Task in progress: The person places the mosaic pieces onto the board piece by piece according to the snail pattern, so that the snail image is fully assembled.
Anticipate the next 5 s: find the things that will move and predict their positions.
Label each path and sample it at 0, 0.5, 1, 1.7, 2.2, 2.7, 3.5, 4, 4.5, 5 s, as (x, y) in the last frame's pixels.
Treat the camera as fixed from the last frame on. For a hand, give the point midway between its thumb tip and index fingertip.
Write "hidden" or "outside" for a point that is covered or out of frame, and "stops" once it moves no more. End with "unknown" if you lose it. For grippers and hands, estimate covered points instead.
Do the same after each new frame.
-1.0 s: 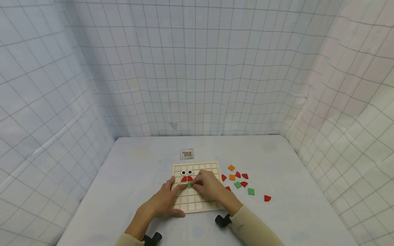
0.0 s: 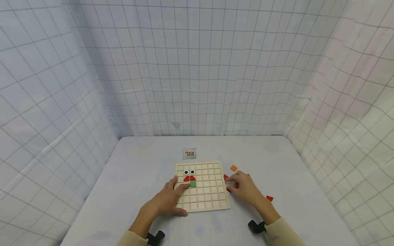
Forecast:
red quarter-circle tile: (230, 189) (230, 189) (229, 190) (229, 187) (217, 189) (203, 192) (195, 192) (193, 191) stops
right hand: (220, 185) (223, 190) (224, 191) (222, 188) (211, 190) (197, 194) (188, 194) stops

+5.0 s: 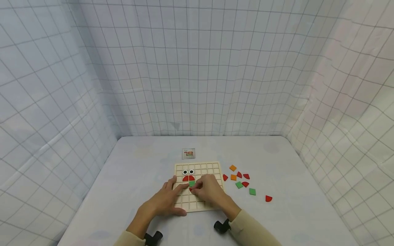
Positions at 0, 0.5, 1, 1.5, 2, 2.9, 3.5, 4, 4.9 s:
green square tile: (239, 184) (239, 184) (239, 184) (239, 184) (239, 184) (239, 184) (238, 185) (237, 185) (221, 186)
right hand: (185, 192) (186, 190) (194, 189) (210, 187) (223, 184) (232, 185) (231, 185) (230, 185) (214, 187)

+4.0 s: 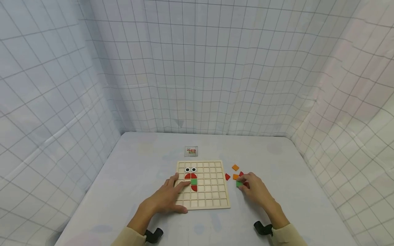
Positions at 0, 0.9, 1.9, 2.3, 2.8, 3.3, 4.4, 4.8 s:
green square tile: (239, 184) (223, 185) (204, 189) stops
right hand: (232, 185) (216, 186) (197, 191) (196, 190) (195, 190) (194, 190) (197, 191) (200, 193)

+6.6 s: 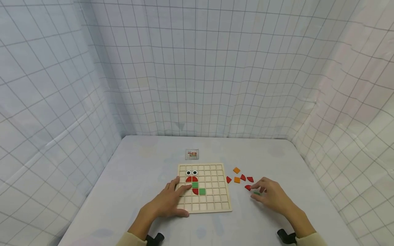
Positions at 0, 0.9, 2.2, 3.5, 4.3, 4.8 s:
green square tile: (257, 194) (257, 196) (236, 193) (212, 192) (209, 191) (208, 191)
right hand: (244, 194) (250, 198) (231, 194) (206, 194) (201, 193) (201, 194)

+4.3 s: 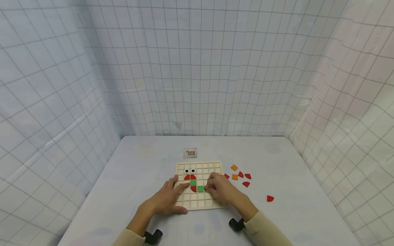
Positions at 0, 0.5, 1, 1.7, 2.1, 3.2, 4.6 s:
red quarter-circle tile: (227, 176) (227, 176) (227, 176) (227, 176) (227, 177) (230, 178) (213, 184)
right hand: (199, 191) (199, 191) (206, 187) (219, 177) (219, 180) (222, 177) (205, 182)

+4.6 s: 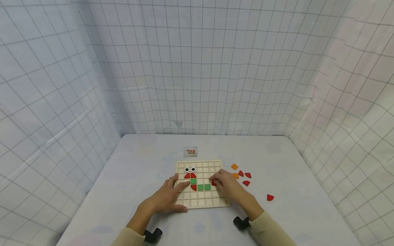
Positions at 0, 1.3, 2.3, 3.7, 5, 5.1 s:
right hand: (205, 181) (206, 186) (209, 187) (233, 174) (232, 172) (231, 171)

